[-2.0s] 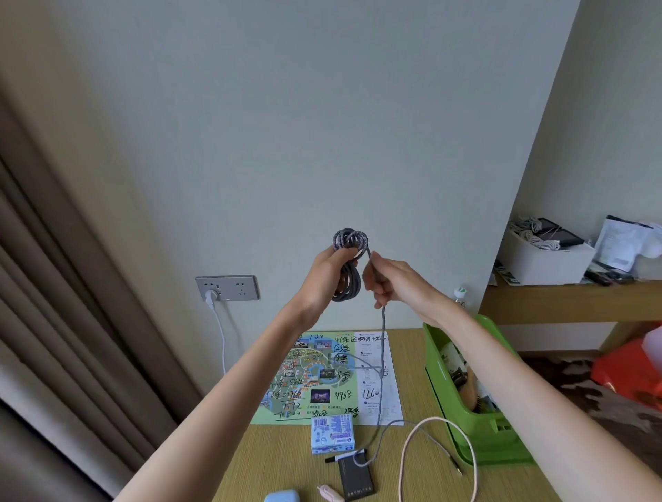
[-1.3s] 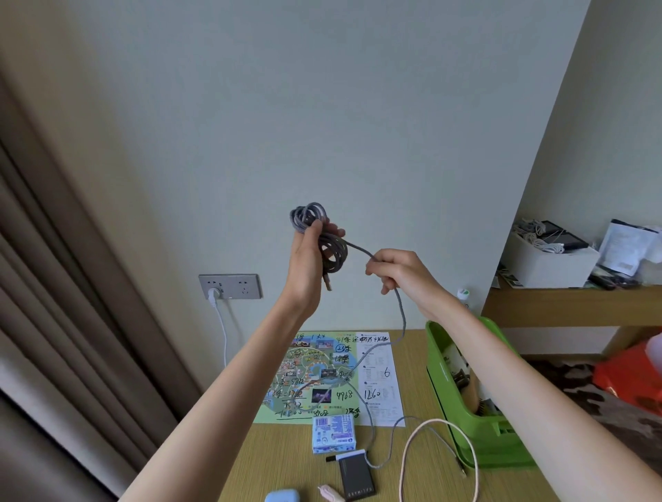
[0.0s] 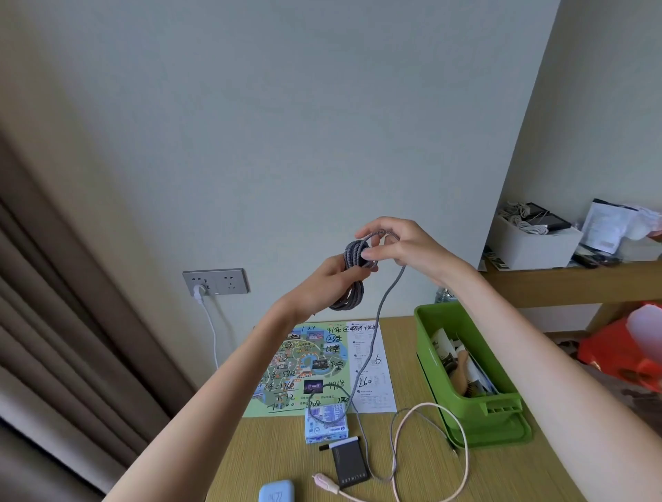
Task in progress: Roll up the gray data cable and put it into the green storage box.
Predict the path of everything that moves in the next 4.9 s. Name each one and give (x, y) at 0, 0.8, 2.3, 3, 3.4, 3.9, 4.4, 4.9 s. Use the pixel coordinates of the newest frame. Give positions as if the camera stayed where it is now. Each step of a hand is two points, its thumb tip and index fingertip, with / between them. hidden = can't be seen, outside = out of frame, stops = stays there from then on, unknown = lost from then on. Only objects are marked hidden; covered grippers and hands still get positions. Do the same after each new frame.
gray braided data cable: (354, 273) (358, 280) (331, 240) (317, 250) (363, 275) (354, 259) (346, 246) (321, 237)
left hand: (368, 268)/(377, 268) (367, 277)/(373, 288) (331, 231)/(345, 235) (323, 239)/(329, 242) (380, 253)/(387, 267) (367, 251)/(370, 259) (353, 236)/(365, 234) (324, 221)/(332, 223)
right hand: (363, 253)/(357, 239) (365, 264)/(368, 263) (355, 247)/(368, 276) (374, 221)/(385, 240) (358, 217)/(367, 241) (380, 222)/(383, 255) (357, 238)/(367, 270) (356, 255)/(366, 280)

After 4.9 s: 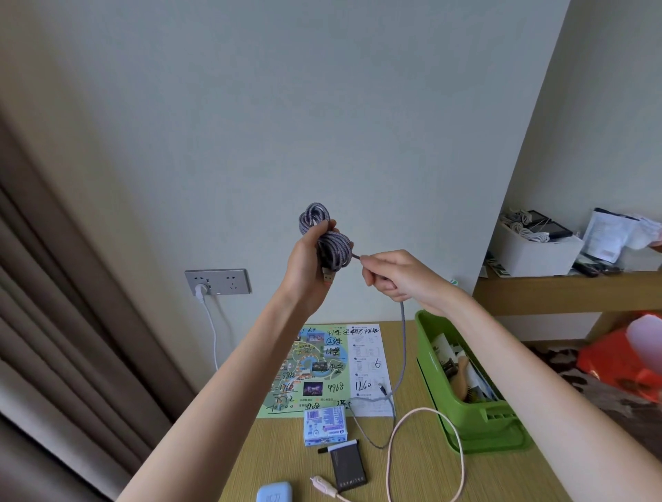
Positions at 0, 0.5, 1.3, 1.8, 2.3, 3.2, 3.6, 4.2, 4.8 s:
gray braided data cable: (327, 239) (315, 245) (371, 284) (354, 254) (332, 247) (348, 289) (354, 282) (352, 274) (307, 262)
left hand: (330, 224)/(338, 225) (322, 226)/(329, 235) (388, 279)/(397, 286) (371, 244)/(366, 254) (337, 227)/(348, 232) (372, 277)/(371, 285) (365, 270)/(376, 281) (360, 263)/(360, 278) (310, 240)/(320, 253)
right hand: (361, 258)/(370, 283) (379, 256)/(382, 266) (372, 240)/(384, 250) (373, 241)/(375, 273) (352, 258)/(366, 291) (366, 253)/(374, 272) (389, 243)/(389, 275) (361, 264)/(376, 301) (386, 275)/(394, 296)

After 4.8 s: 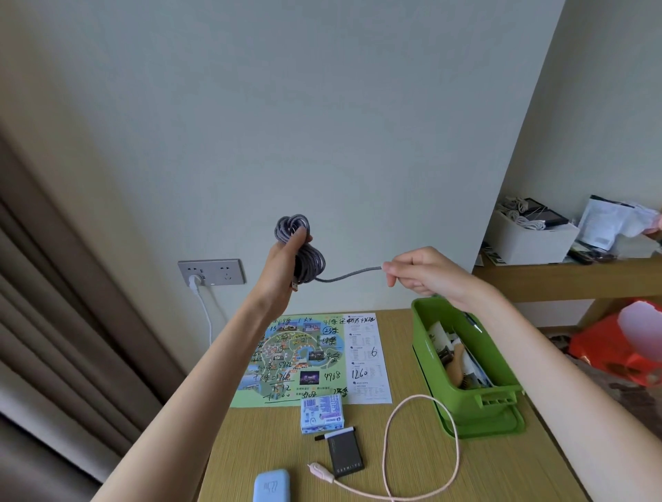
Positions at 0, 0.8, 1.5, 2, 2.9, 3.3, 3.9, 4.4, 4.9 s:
gray braided data cable: (301, 250) (368, 303) (376, 299) (365, 264) (377, 287) (398, 282) (508, 333) (470, 316) (442, 325)
left hand: (304, 228)/(315, 241) (378, 319)/(377, 313) (379, 318)/(365, 315) (374, 276)/(350, 266) (370, 303)/(364, 283) (399, 291)/(390, 278) (507, 351)/(485, 330) (435, 337)/(428, 333) (431, 329)/(416, 313)
right hand: (382, 263)/(390, 285) (373, 254)/(382, 270) (361, 254)/(371, 264) (364, 274)/(371, 295) (371, 262)/(375, 264) (405, 293)/(399, 294) (492, 330)/(487, 334) (459, 307)/(472, 317) (433, 316)/(452, 333)

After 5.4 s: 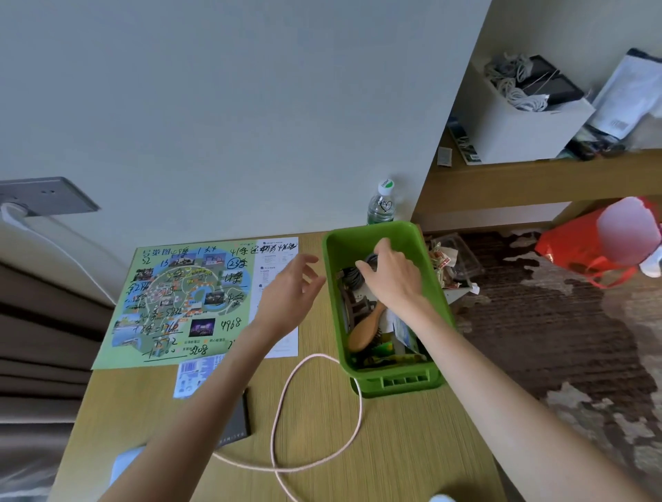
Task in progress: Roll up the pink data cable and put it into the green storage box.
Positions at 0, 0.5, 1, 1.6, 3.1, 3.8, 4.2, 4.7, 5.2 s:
pink data cable: (291, 445) (291, 445) (298, 462) (288, 479) outside (219, 447) (204, 311) (120, 338) (118, 340)
left hand: (323, 274)/(317, 262) (189, 413)/(201, 411) (184, 471)/(198, 460) outside outside/(104, 462) (68, 426)/(52, 374) (70, 369)/(88, 335) (90, 334)/(107, 345) (65, 364)/(77, 359)
right hand: (360, 258)/(383, 246) (266, 395)/(269, 396) (281, 482)/(286, 461) (217, 501)/(218, 499) (118, 483)/(133, 472) (134, 417)/(148, 403) (205, 356)/(196, 384) (101, 390)/(137, 434) (167, 346)/(167, 367)

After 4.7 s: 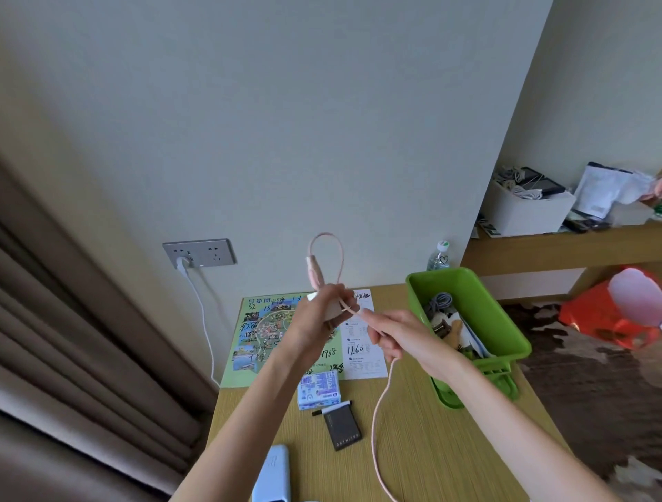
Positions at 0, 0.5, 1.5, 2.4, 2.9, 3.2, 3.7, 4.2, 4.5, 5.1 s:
pink data cable: (343, 300) (342, 301) (306, 267) (318, 276) (330, 289) (356, 299) (340, 301) (353, 289) (356, 289) (369, 311)
white charger plug: (324, 303) (305, 298) (284, 281) (311, 288) (308, 286) (334, 292) (324, 297) (332, 280) (338, 295) (345, 312)
left hand: (344, 288)/(348, 297) (340, 299)/(328, 307) (310, 265)/(308, 273) (328, 266)/(336, 276) (334, 290)/(332, 303) (373, 287)/(364, 312) (348, 313)/(340, 324) (363, 302)/(354, 310) (347, 302)/(336, 298) (378, 344)/(378, 331)
right hand: (361, 311)/(373, 342) (393, 289)/(392, 300) (394, 305)/(385, 308) (365, 290)/(375, 321) (382, 281)/(380, 292) (366, 276)/(371, 285) (389, 265)/(388, 276) (365, 295)/(356, 307) (367, 308)/(368, 324) (382, 291)/(376, 291)

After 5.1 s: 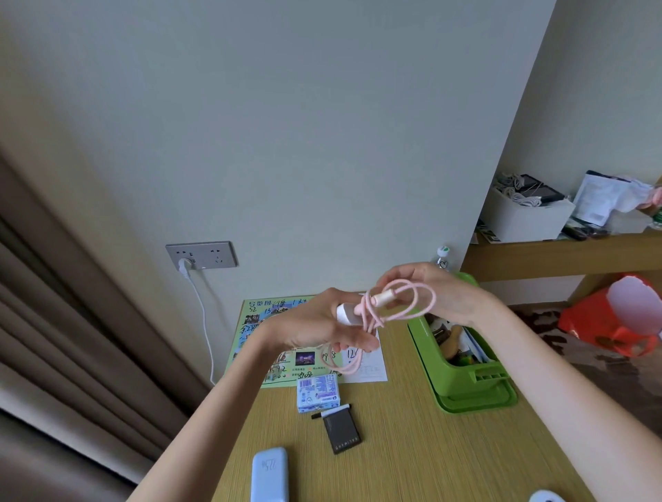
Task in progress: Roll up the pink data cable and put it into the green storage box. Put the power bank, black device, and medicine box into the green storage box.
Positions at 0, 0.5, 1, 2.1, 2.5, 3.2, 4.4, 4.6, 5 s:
pink data cable: (370, 314) (373, 328) (374, 323) (438, 328) (465, 312) (453, 299) (443, 305) stops
white charger plug: (348, 314) (350, 331) (348, 329) (424, 324) (445, 315) hidden (430, 309) stops
flat black device with pen: (341, 429) (341, 429) (341, 429) (341, 429) (341, 429) (341, 429) (336, 429) (333, 426) (336, 416)
left hand: (379, 346)/(379, 333) (364, 355)/(355, 342) (363, 347)/(351, 335) (441, 344)/(446, 318) (462, 327)/(464, 312) (452, 306)/(444, 298) (291, 467)/(249, 454) (297, 469)/(250, 460) (287, 456)/(251, 453)
right hand: (383, 294)/(377, 294) (371, 302)/(371, 301) (369, 307)/(374, 306) (461, 326)/(465, 337) (512, 292)/(514, 292) (465, 311)/(462, 304) (334, 424)/(352, 404) (324, 437)/(346, 402) (330, 433)/(342, 405)

